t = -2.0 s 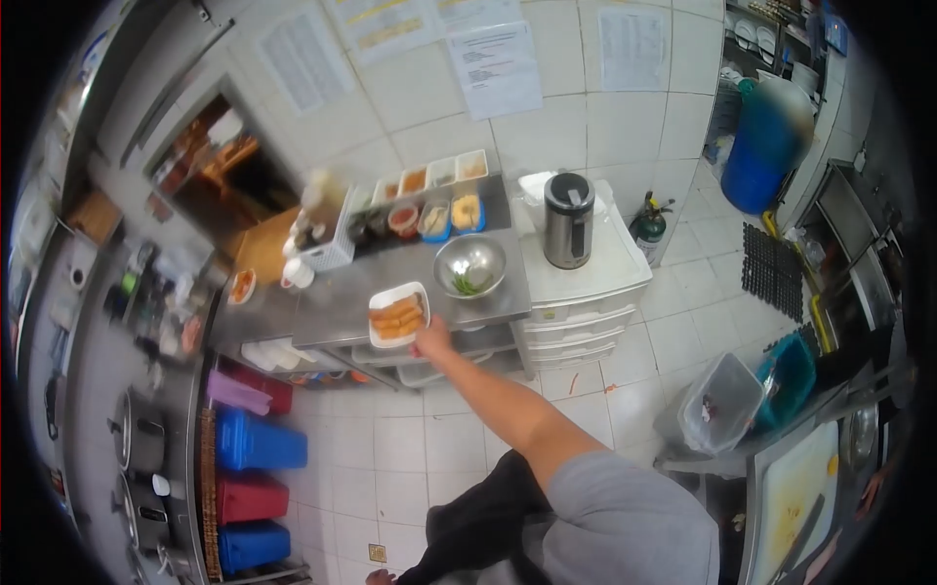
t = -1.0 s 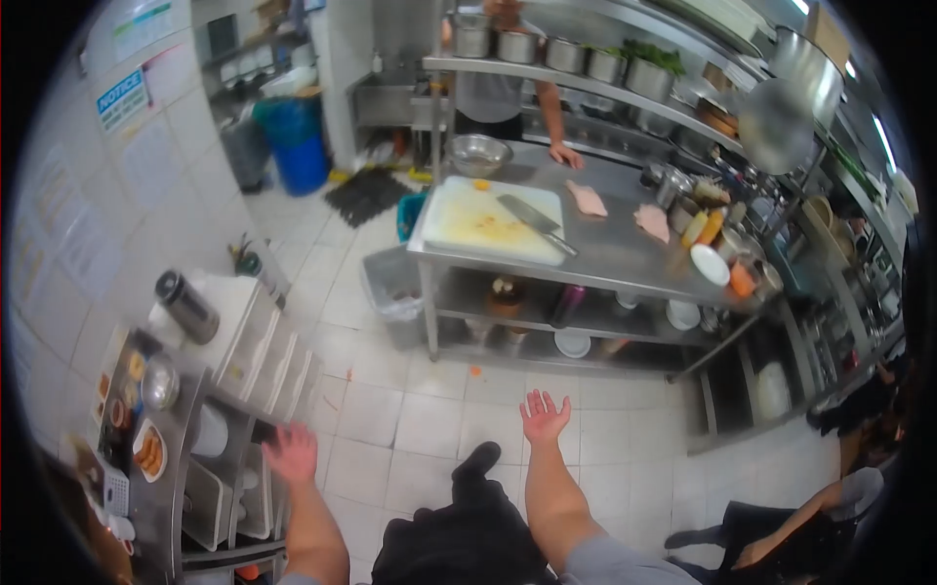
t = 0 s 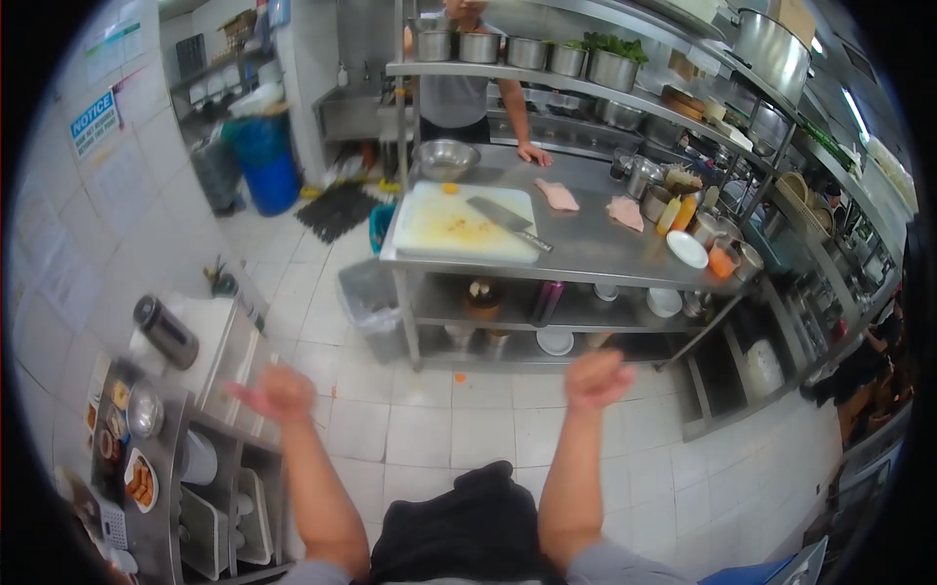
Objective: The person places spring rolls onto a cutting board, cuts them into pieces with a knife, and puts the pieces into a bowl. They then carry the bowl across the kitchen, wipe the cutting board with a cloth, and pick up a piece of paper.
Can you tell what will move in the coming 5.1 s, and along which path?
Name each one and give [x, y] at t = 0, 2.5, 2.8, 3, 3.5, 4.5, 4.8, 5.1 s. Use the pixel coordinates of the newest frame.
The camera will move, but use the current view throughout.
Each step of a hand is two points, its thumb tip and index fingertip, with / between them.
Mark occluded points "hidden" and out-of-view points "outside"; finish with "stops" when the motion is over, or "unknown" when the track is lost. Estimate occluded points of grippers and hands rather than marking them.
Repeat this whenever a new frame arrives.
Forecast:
crumpled pink cloth: [625, 212] [625, 212] [625, 212] [625, 212] [629, 212] [535, 314] [453, 313] [458, 316]
left hand: [223, 382]/[265, 395] [354, 345]/[353, 343] [311, 314]/[309, 321] [341, 275]/[341, 282] [362, 359]/[355, 365] [434, 298]/[450, 307] [433, 271]/[460, 261] [442, 295]/[456, 274]
right hand: [623, 369]/[611, 380] [410, 345]/[417, 359] [465, 296]/[465, 311] [567, 200]/[562, 208] [605, 197]/[614, 196] [535, 270]/[539, 268] [411, 300]/[424, 266] [426, 278]/[440, 254]

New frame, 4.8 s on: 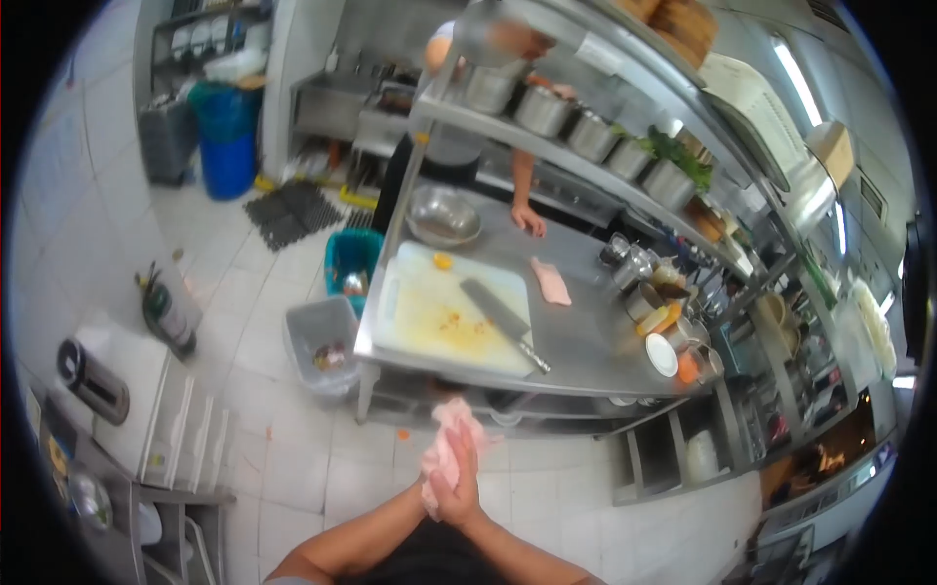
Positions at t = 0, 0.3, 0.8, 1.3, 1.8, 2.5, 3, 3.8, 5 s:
crumpled pink cloth: [449, 450] [462, 465] [596, 346] [578, 344] stops
steel cleaver: [501, 317] [501, 317] [501, 317] [498, 312] [497, 306] [525, 377] [505, 363] [443, 335] [418, 297]
left hand: [447, 432]/[479, 421] [479, 497]/[491, 465] [523, 415]/[526, 396] [386, 340]/[382, 325] [379, 291]/[381, 282] [429, 305]/[427, 285] [424, 294]/[425, 281] [450, 299]/[440, 279] [314, 294]/[308, 286]
right hand: [425, 473]/[442, 434] [465, 482]/[473, 439] [611, 311]/[615, 308] [514, 339]/[521, 326] [505, 319]/[509, 318] [528, 383]/[520, 393] [506, 366]/[500, 377] [444, 335]/[442, 346] [420, 312]/[419, 307]

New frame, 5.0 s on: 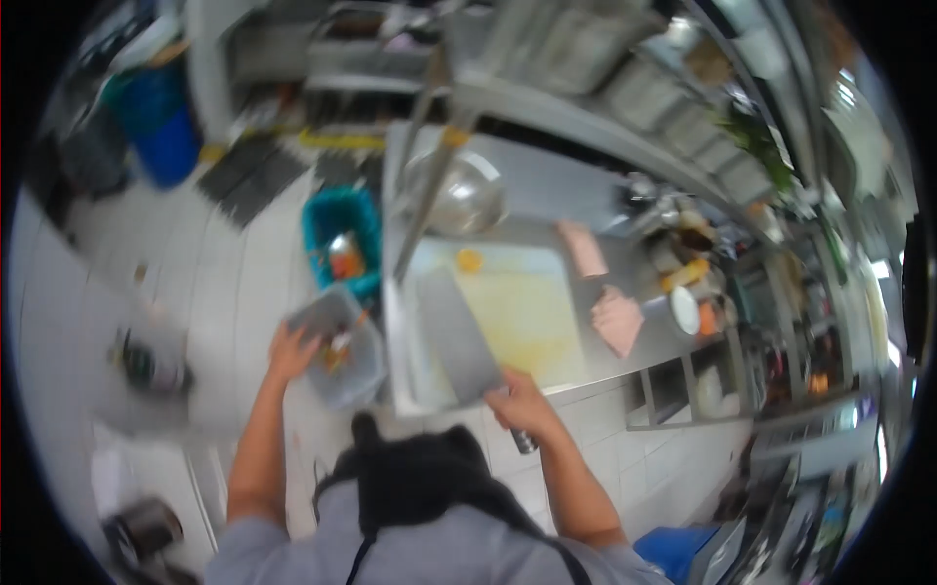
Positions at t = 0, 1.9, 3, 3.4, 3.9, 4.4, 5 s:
steel cleaver: [466, 347] [505, 334] stops

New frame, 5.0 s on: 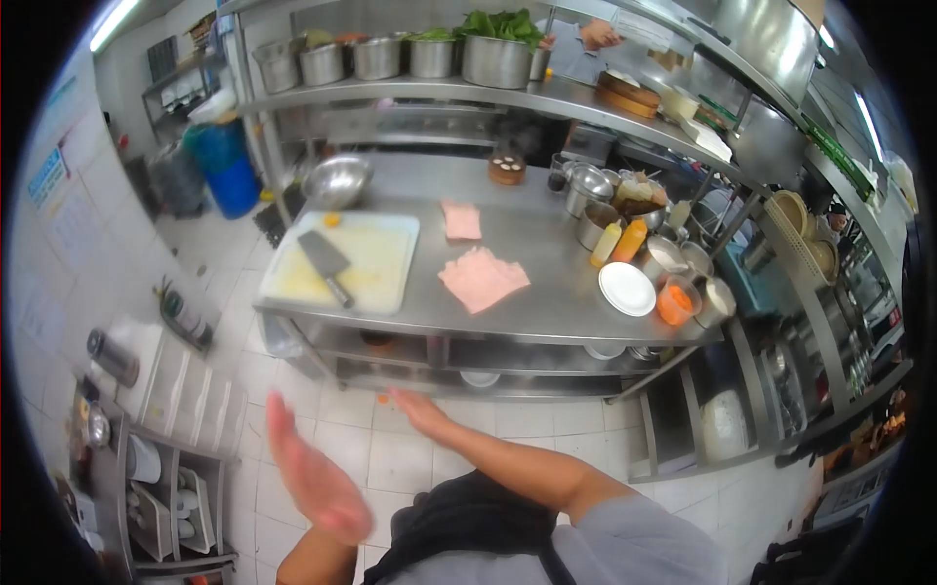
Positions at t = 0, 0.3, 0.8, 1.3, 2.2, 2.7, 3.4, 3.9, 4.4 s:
left hand: [347, 495]/[316, 411] [432, 413]/[426, 386] [565, 301]/[585, 309] [597, 242]/[586, 229] [525, 285]/[516, 261] [471, 374]/[477, 352] [295, 334]/[316, 332] [292, 346]/[313, 346] [289, 363]/[307, 357]
right hand: [393, 403]/[385, 387] [517, 329]/[465, 334] [546, 375]/[545, 350] [562, 454]/[557, 466] [542, 488]/[529, 495] [543, 437]/[513, 441] [544, 427]/[524, 419] [535, 412]/[515, 407] [532, 381]/[513, 378]

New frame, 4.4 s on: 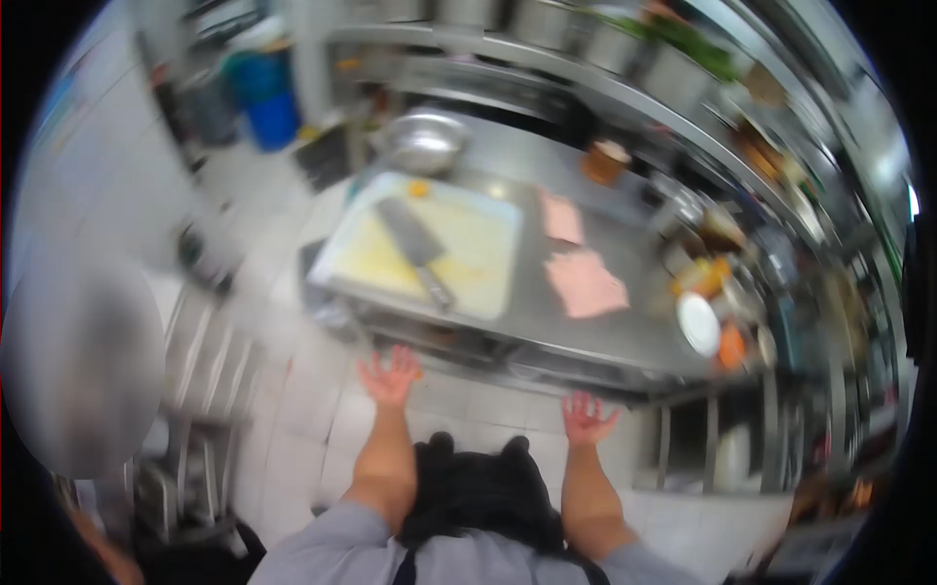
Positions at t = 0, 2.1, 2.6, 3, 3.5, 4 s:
left hand: [357, 359]/[376, 350] [347, 540]/[347, 552] [301, 499]/[302, 501] [257, 465]/[227, 471] outside [344, 579]/[319, 571]
right hand: [620, 409]/[598, 400] [626, 493]/[628, 488] [438, 548]/[443, 542] [506, 583]/[501, 582] [491, 568]/[499, 565] outside

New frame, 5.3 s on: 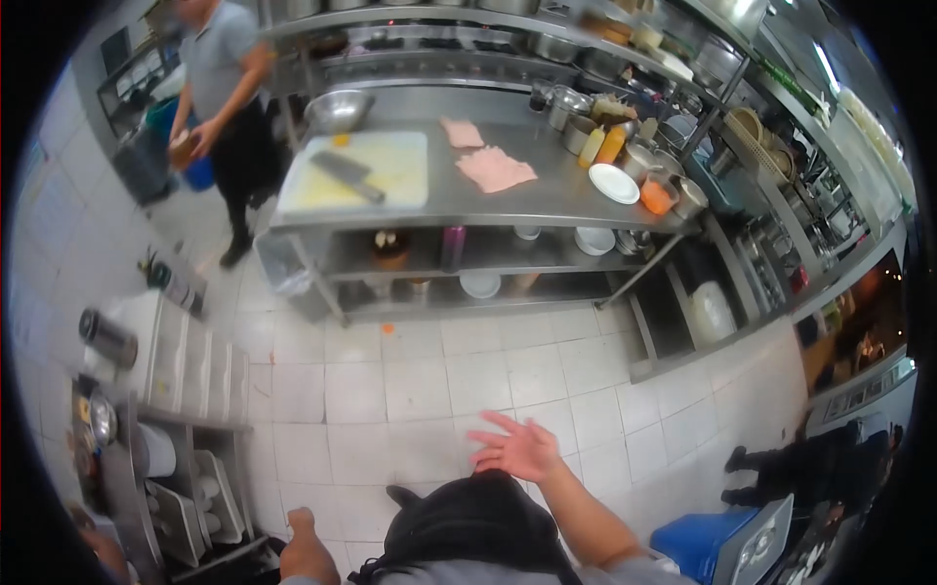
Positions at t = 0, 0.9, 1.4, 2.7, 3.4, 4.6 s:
crumpled pink cloth: [495, 170] [489, 169] [447, 168] [465, 166] stops
left hand: [313, 504]/[310, 503] [352, 452]/[354, 459] [396, 381]/[394, 386] [405, 471]/[404, 471] [705, 201]/[714, 124] [488, 339]/[473, 338]
right hand: [533, 416]/[483, 417] [488, 150]/[513, 149] [439, 166]/[435, 154] [480, 361]/[453, 362] [571, 338]/[577, 344] [596, 43]/[592, 42]

